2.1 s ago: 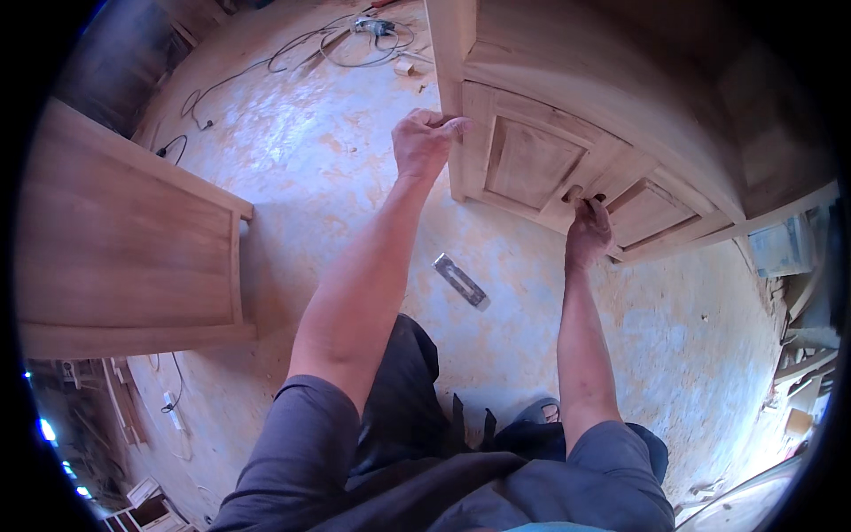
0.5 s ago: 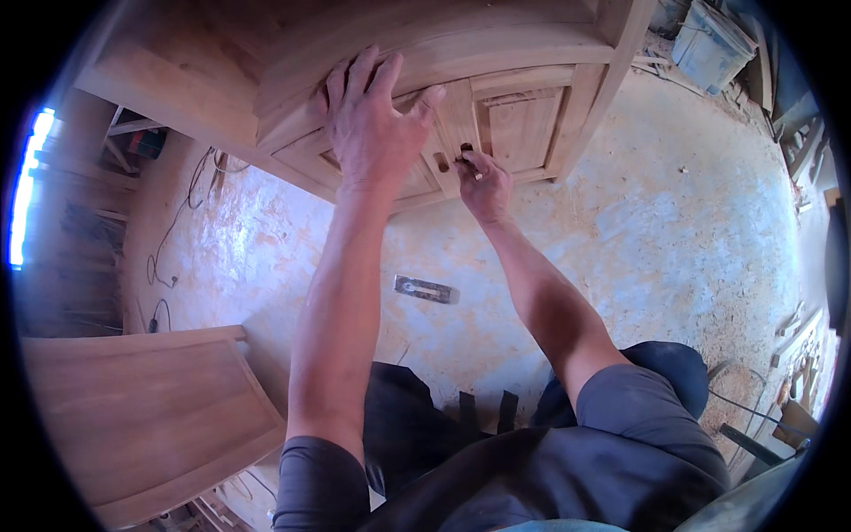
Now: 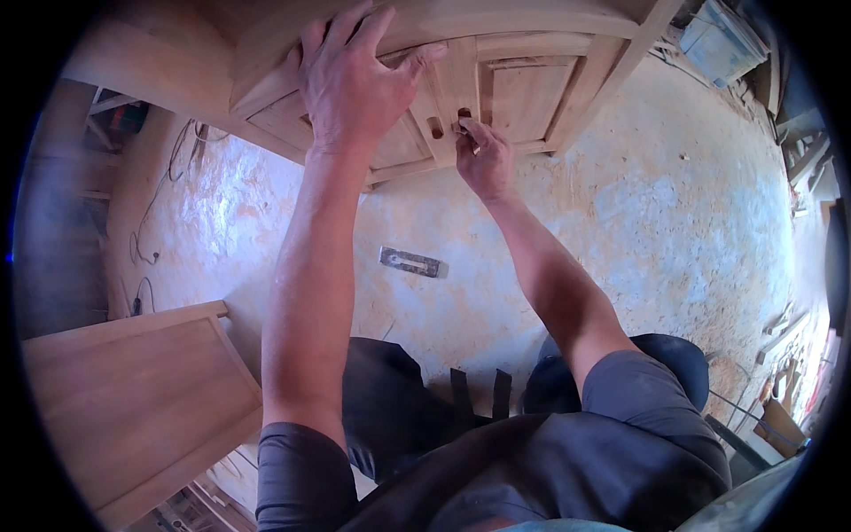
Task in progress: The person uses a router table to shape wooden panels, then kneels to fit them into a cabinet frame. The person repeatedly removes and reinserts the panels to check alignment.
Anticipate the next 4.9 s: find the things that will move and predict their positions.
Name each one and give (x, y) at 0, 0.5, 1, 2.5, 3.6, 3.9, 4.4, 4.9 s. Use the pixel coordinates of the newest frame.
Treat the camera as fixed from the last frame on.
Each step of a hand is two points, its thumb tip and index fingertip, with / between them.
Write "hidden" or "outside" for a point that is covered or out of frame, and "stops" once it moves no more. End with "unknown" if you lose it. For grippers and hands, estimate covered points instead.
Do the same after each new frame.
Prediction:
wooden cabinet door panel with slot handle: (396, 144) (409, 137) (415, 125) (385, 132) stops
left hand: (441, 55)/(388, 12) (439, 56)/(390, 16) (436, 62)/(393, 20) (410, 67)/(367, 19) (424, 62)/(375, 20) (421, 63)/(373, 26) (430, 59)/(392, 13) (299, 113)/(266, 83)
right hand: (460, 135)/(461, 123) (443, 149)/(460, 117) (451, 147)/(462, 126) (549, 178)/(540, 171) (653, 86)/(611, 71) (652, 59)/(609, 52) (656, 63)/(633, 61) (535, 148)/(530, 145)

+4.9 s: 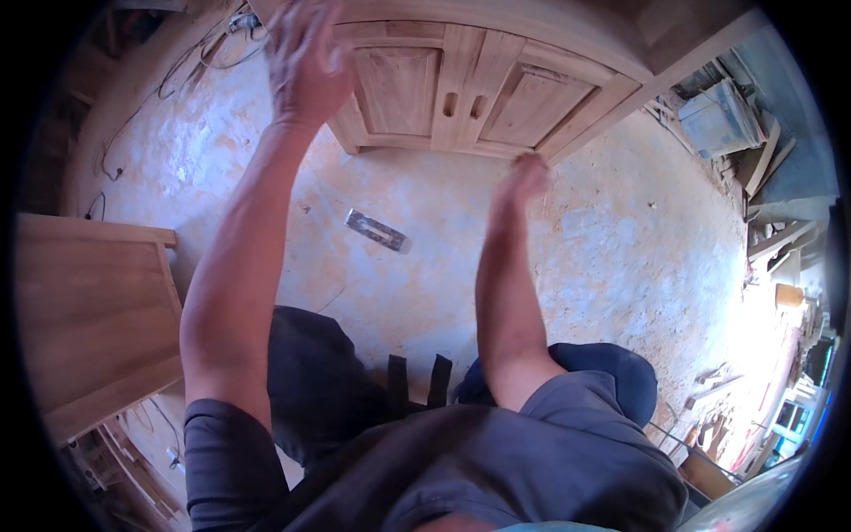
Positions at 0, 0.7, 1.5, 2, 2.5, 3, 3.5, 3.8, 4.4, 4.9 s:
wooden cabinet door panel with slot handle: (396, 90) (396, 90) (396, 90) (396, 90) (405, 86) (416, 93) (421, 128) (409, 161) (399, 142) (292, 172)
wooden cabinet door panel with slot handle: (539, 106) (539, 106) (539, 106) (539, 106) (549, 105) (550, 109) (587, 142) (574, 169) (601, 109) (601, 109)
left hand: (350, 44)/(341, 3) (204, 124)/(207, 125) (323, 82)/(326, 81) (436, 127)/(439, 117) (471, 119)/(464, 103) (494, 140)/(454, 121) (517, 181)/(444, 169) (513, 188)/(442, 167) (498, 163)/(452, 145) (305, 259)/(290, 267)
right hand: (527, 156)/(524, 153) (458, 107)/(456, 102) (454, 127)/(471, 102) (485, 137)/(495, 122) (462, 124)/(482, 105) (498, 141)/(496, 145) (515, 179)/(515, 180) (506, 191)/(507, 189) (416, 114)/(426, 55) (450, 158)/(439, 108)

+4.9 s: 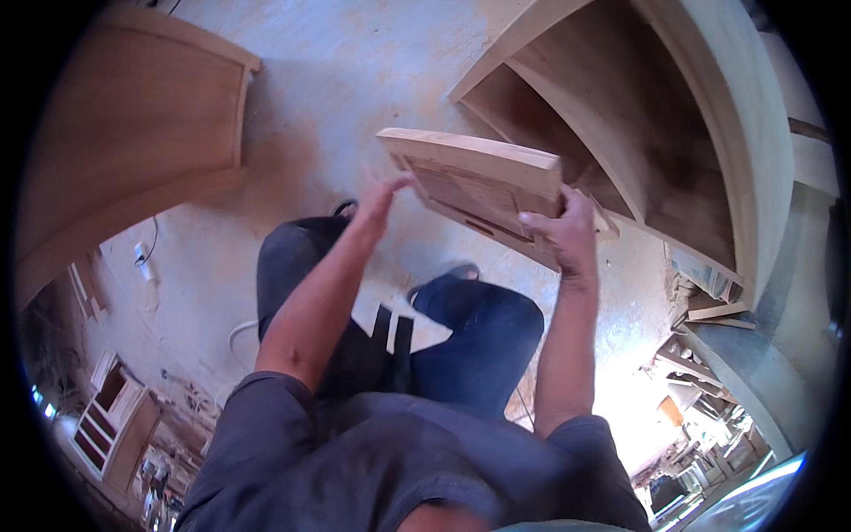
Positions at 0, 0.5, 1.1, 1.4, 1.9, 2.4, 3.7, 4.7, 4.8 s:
wooden cabinet door panel with slot handle: (476, 189) (217, 517) (119, 481) (114, 453) (121, 457) (122, 468) (155, 499) outside outside
left hand: (408, 178)/(381, 166) (235, 410)/(229, 352) (108, 471)/(111, 456) (104, 455)/(111, 447) (110, 456)/(119, 453) (122, 483)/(130, 482) (145, 511)/(157, 504) outside outside
right hand: (526, 219)/(536, 187) (491, 257)/(486, 253) (179, 452)/(193, 466) (163, 427)/(176, 439) (145, 429)/(156, 437) (122, 425)/(128, 419) (135, 471)/(148, 466) outside outside

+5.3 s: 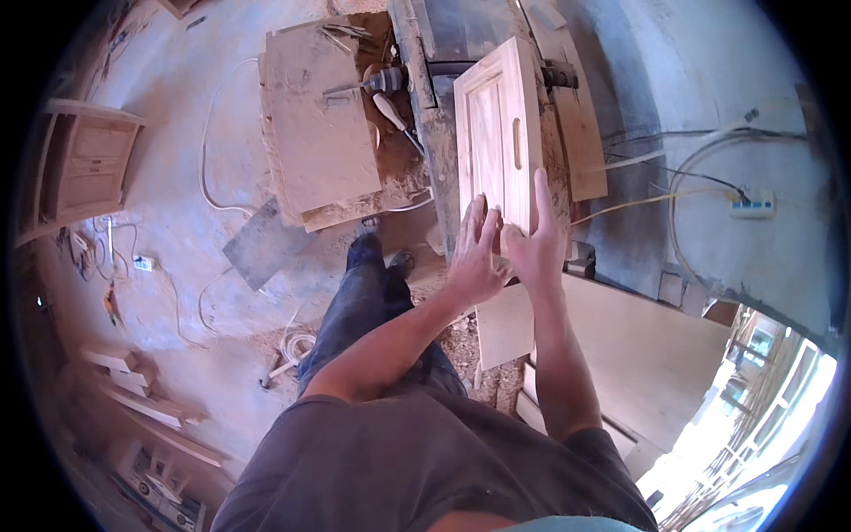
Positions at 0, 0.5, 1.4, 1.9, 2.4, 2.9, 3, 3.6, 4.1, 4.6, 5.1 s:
wooden cabinet door panel with slot handle: (496, 144) (497, 136) (494, 108) (492, 86) (486, 63) (483, 52) (482, 49) (480, 33) (475, 19) (474, 12) (471, 3)
left hand: (504, 260)/(491, 208) (520, 238)/(497, 194) (517, 202)/(496, 163) (518, 179)/(494, 136) (513, 153)/(490, 107) (511, 138)/(487, 93) (509, 134)/(487, 89) (498, 102)/(482, 57) (495, 76)/(475, 35) (491, 69)/(474, 24) unknown
right hand: (517, 227)/(540, 174) (517, 220)/(544, 171) (516, 186)/(542, 135) (515, 158)/(540, 108) (514, 121)/(534, 67) (509, 101)/(529, 52) (508, 95)/(528, 46) (503, 55)/(521, 15) (498, 31)/outside (495, 21)/outside (492, 11)/outside

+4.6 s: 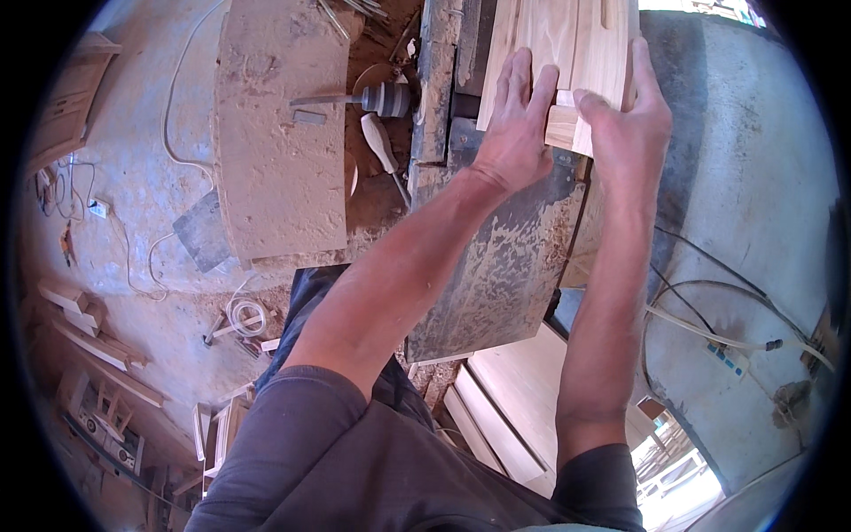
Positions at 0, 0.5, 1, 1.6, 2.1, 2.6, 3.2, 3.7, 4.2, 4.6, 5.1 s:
wooden cabinet door panel with slot handle: (558, 51) (561, 35) (567, 15) (244, 307) (222, 360) (210, 375) (206, 389) (192, 363) (187, 384) (185, 315) (67, 293)
right hand: (588, 92)/(633, 52) (590, 70)/(632, 33) (606, 71)/(644, 37) (385, 329)/(344, 288) (312, 368)/(292, 349) (282, 381)/(264, 368) (341, 284)/(341, 275) (360, 236)/(378, 214) (361, 245)/(369, 231) (260, 280)/(245, 261) (99, 251)/(101, 235)

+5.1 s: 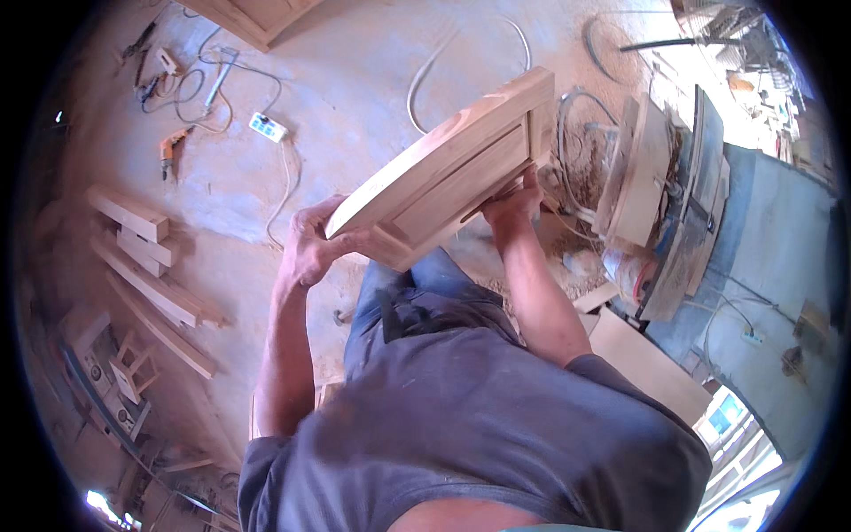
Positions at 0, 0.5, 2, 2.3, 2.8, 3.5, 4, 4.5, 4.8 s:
wooden cabinet door panel with slot handle: (449, 170) (430, 58) outside outside outside outside stops
left hand: (369, 240)/(366, 210) (370, 56)/(355, 37) outside outside outside outside outside stops
right hand: (534, 166)/(505, 151) (527, 47)/(513, 46) outside outside outside outside outside outside outside

